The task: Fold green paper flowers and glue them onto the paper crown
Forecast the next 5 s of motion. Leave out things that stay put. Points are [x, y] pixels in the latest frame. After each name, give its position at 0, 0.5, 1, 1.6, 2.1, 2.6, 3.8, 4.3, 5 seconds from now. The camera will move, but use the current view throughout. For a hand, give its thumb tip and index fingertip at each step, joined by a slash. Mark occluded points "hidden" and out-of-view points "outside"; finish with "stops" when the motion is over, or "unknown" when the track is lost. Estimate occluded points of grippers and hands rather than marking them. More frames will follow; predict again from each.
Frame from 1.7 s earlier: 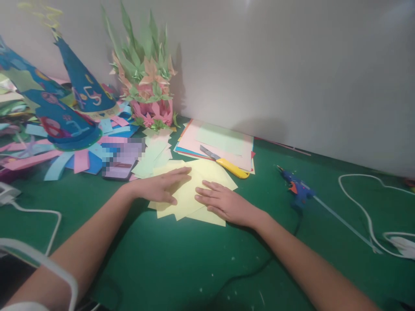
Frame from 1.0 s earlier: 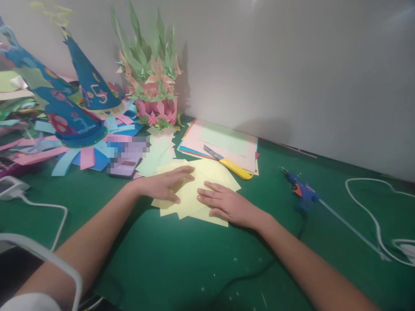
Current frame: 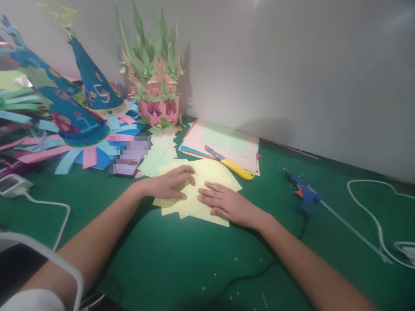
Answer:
yellow paper sheet: [200, 186] [200, 186] [202, 185] [203, 183] [206, 191] [213, 199] [215, 200] [212, 208] [210, 220]
left hand: [186, 198]/[195, 188] [186, 200]/[196, 188] [184, 198]/[194, 188] [190, 202]/[196, 190] [207, 174]/[203, 176] [207, 185]/[204, 182] [207, 187]/[202, 184] [207, 179]/[202, 182] [205, 171]/[205, 180]

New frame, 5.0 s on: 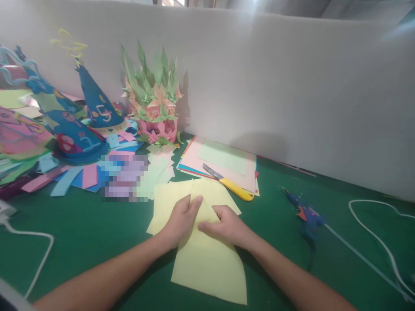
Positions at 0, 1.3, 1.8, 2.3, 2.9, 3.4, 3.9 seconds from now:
yellow paper sheet: [209, 255] [204, 259] [202, 260] [202, 260] [201, 258] [198, 257] [198, 255]
left hand: [203, 196]/[203, 205] [202, 200]/[194, 216] [202, 201]/[194, 217] [202, 203]/[195, 219] [203, 203]/[193, 219] [202, 202]/[191, 217] [202, 203]/[189, 217]
right hand: [200, 224]/[215, 225] [199, 193]/[201, 196] [200, 192]/[199, 193] [203, 188]/[200, 189] [204, 188]/[204, 192] stops

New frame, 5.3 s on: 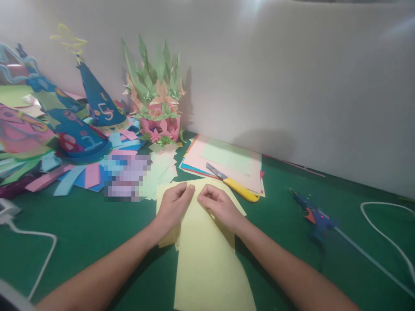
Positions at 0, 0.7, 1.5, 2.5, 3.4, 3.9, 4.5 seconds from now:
yellow paper sheet: [207, 255] [199, 213] [188, 206] [197, 209] [198, 213] [196, 213] [195, 210]
left hand: [193, 185]/[186, 198] [191, 184]/[192, 189] [180, 177]/[180, 180] [185, 186]/[185, 178] [185, 192]/[191, 192] [178, 207]/[195, 197] [170, 210]/[194, 198]
right hand: [198, 197]/[204, 202] [207, 190]/[214, 196] [204, 196]/[207, 200] [217, 226]/[198, 214] [235, 228]/[207, 225] [221, 228]/[202, 226] [200, 227]/[188, 225]

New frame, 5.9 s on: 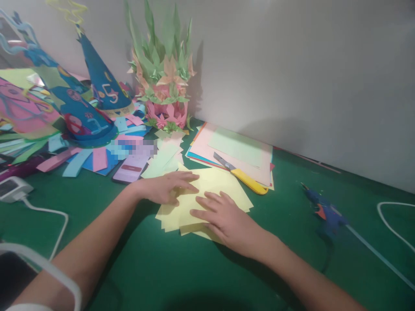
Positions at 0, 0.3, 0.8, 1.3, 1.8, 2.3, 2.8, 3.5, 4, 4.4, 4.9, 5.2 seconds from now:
yellow paper sheet: [204, 198] [204, 198] [204, 198] [204, 198] [204, 198] [204, 198] [204, 198] [204, 198] [204, 198] [207, 203] [208, 198] [209, 191]
left hand: [176, 202]/[199, 192] [175, 201]/[199, 192] [175, 200]/[193, 196] [175, 200]/[190, 198] [182, 202]/[189, 197] [181, 201]/[193, 195] [181, 200]/[193, 195] [185, 201]/[199, 192] [199, 192]/[201, 195] [202, 191]/[206, 193] [201, 179]/[204, 194] [207, 199]/[201, 195]
right hand: [205, 221]/[191, 215] [204, 223]/[190, 216] [204, 226]/[189, 218] [205, 224]/[188, 218] [205, 225]/[188, 217] [205, 208]/[199, 202] [226, 201]/[211, 190] [230, 252]/[213, 210] [228, 228]/[216, 218] [223, 233]/[213, 211] [228, 206]/[221, 205] [221, 194]/[221, 195]

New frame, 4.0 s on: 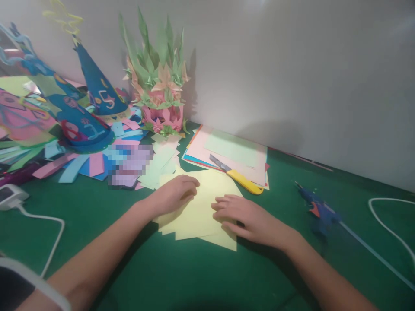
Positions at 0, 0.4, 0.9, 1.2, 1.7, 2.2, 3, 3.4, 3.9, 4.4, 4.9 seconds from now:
yellow paper sheet: [201, 205] [201, 204] [201, 199] [203, 193] [205, 190] [208, 190] [206, 193] [206, 192] [205, 191] stops
left hand: [195, 194]/[198, 197] [198, 193]/[202, 195] [197, 181]/[200, 196] [203, 201]/[197, 197] [196, 192]/[192, 192] stops
right hand: [224, 229]/[212, 219] [219, 234]/[209, 213] [224, 207]/[216, 206] [217, 195]/[217, 197] [218, 193]/[218, 181] [224, 203]/[215, 204] [221, 208]/[209, 206] [216, 210]/[204, 206] [208, 210]/[195, 207] [196, 209]/[180, 208] [195, 209]/[179, 210]

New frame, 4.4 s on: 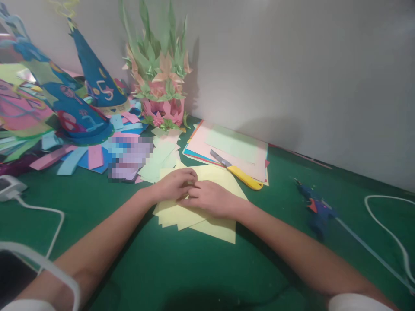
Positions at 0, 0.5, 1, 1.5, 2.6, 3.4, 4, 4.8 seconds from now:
left hand: [192, 186]/[195, 190] [194, 186]/[195, 190] [193, 191]/[200, 190] [192, 193]/[201, 192] [194, 200]/[202, 193] [195, 199]/[206, 194] stops
right hand: [196, 203]/[180, 202] [196, 203]/[179, 203] [212, 201]/[194, 198] [220, 203]/[204, 199] [213, 208]/[199, 205] [229, 206]/[212, 199] [244, 205]/[229, 203] [236, 209]/[216, 199]

